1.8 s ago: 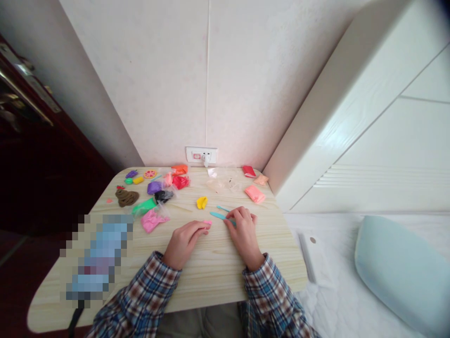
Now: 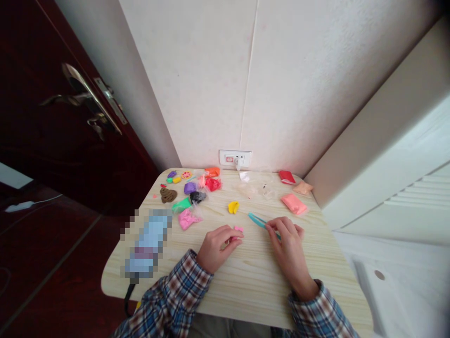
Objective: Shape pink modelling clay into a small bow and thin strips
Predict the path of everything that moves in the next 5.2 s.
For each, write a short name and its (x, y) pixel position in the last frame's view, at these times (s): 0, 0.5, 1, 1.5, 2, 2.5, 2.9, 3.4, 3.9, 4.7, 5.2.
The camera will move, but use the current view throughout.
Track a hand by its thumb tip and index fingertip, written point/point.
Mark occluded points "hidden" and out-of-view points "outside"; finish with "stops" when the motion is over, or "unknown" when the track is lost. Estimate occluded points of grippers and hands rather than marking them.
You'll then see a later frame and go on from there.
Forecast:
small pink clay strip: (240, 237) (242, 237) (241, 238) (240, 235) (233, 232) (234, 227) (235, 226) (233, 227) (233, 232) (237, 235) (241, 234)
left hand: (243, 240)/(245, 240) (241, 240)/(247, 240) (239, 237)/(244, 238) (239, 236)/(244, 236) (232, 228)/(236, 229) (236, 230)/(235, 227) (237, 229)/(237, 225) (236, 227)/(237, 227) (237, 231)/(239, 229) (238, 235)/(242, 235) (239, 236)/(243, 237)

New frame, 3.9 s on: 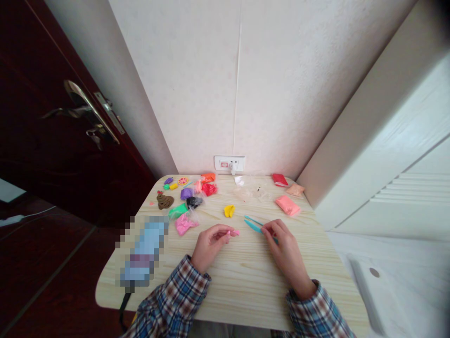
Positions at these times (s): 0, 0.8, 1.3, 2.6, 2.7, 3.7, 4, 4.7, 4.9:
teal plastic clay knife: (261, 231) (260, 228) (260, 228) (269, 226) (270, 227) (267, 233) stops
small pink clay strip: (229, 235) (232, 238) (236, 237) (234, 250) (231, 247) (225, 249) (225, 250) (230, 247) (230, 246)
left hand: (232, 234)/(234, 232) (234, 238)/(237, 238) (234, 239)/(238, 240) (233, 252)/(238, 250) (231, 249)/(236, 246) (227, 251)/(227, 249) (227, 252)/(226, 250) (232, 249)/(230, 246) (232, 250)/(230, 244)
right hand: (263, 229)/(262, 234) (266, 227)/(264, 233) (264, 227)/(262, 233) (274, 226)/(271, 228) (274, 226)/(271, 229) (269, 231)/(268, 234) (269, 232)/(269, 235) stops

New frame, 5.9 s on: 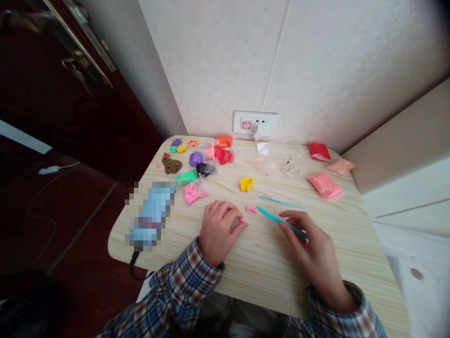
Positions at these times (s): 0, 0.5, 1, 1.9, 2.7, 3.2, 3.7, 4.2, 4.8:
teal plastic clay knife: (279, 222) (265, 234) (260, 233) (255, 227) (254, 227) (253, 225) (250, 225) (252, 227) (248, 228)
left hand: (246, 223)/(243, 221) (248, 230)/(241, 223) (233, 221)/(234, 219) (236, 232)/(238, 225) (237, 235)/(237, 225) (232, 225)/(232, 218) (230, 223)/(233, 218) (237, 226)/(240, 219) (239, 224)/(239, 221)
right hand: (281, 225)/(279, 218) (268, 242)/(265, 241) (263, 239)/(259, 240) (261, 232)/(258, 233) (259, 230)/(260, 241) (260, 231)/(264, 243) (258, 231)/(265, 245) (258, 233)/(260, 242) (254, 233)/(259, 244)

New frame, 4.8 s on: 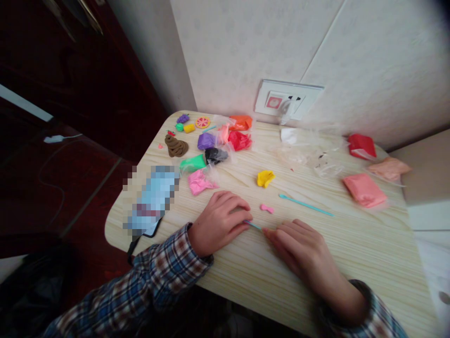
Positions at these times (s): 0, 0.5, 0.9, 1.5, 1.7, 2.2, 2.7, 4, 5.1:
teal plastic clay knife: (262, 230) (264, 232) (262, 228) (262, 226) (261, 226) (269, 232) (266, 227) (297, 224) (290, 224)
left hand: (251, 225)/(252, 221) (252, 222)/(253, 221) (252, 222)/(253, 220) (251, 220)/(254, 219) (250, 218)/(255, 217) (250, 216)/(255, 217) (251, 219)/(256, 216) (253, 216)/(255, 214) (240, 216)/(242, 208)
right hand: (269, 238)/(273, 250) (274, 239)/(276, 250) (270, 234)/(272, 244) (270, 235)/(268, 243) (270, 235)/(267, 244) (276, 240)/(275, 248) (270, 231)/(267, 236) (296, 229)/(294, 226) (292, 230)/(287, 227)

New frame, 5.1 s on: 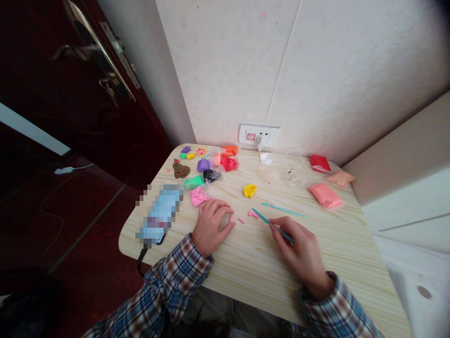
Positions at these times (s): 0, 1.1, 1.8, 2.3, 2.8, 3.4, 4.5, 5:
left hand: (233, 222)/(234, 215) (238, 236)/(246, 226) (237, 237)/(247, 228) (238, 237)/(247, 227) (236, 237)/(245, 225) (234, 235)/(247, 227) (229, 233)/(247, 227) (234, 237)/(249, 228)

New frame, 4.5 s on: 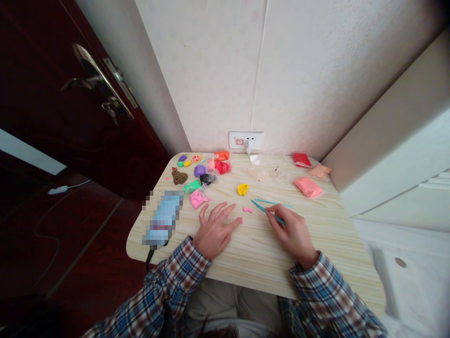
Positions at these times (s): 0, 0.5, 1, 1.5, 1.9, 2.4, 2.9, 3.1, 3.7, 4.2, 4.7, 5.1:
teal plastic clay knife: (266, 212) (267, 212) (267, 212) (267, 212) (266, 212) (263, 221) (266, 220) (273, 216) (273, 215) (265, 221) (257, 229) (256, 230)
left hand: (227, 229)/(242, 221) (232, 231)/(245, 222) (230, 229)/(244, 221) (228, 229)/(242, 220) (230, 229)/(245, 221) (228, 230)/(242, 220) (234, 229)/(246, 224) (235, 231)/(248, 228) (246, 225)/(243, 223) (245, 227)/(243, 223) (248, 230)/(236, 213) (248, 227)/(236, 214)
right hand: (267, 214)/(265, 214) (268, 215)/(266, 214) (267, 215)/(266, 214) (268, 215)/(266, 214) (267, 214)/(265, 214) (266, 224)/(263, 224) (267, 223)/(265, 223) (273, 219)/(271, 217) (274, 218)/(272, 217) (267, 225)/(264, 225) (260, 232)/(260, 236) (259, 232)/(259, 238)

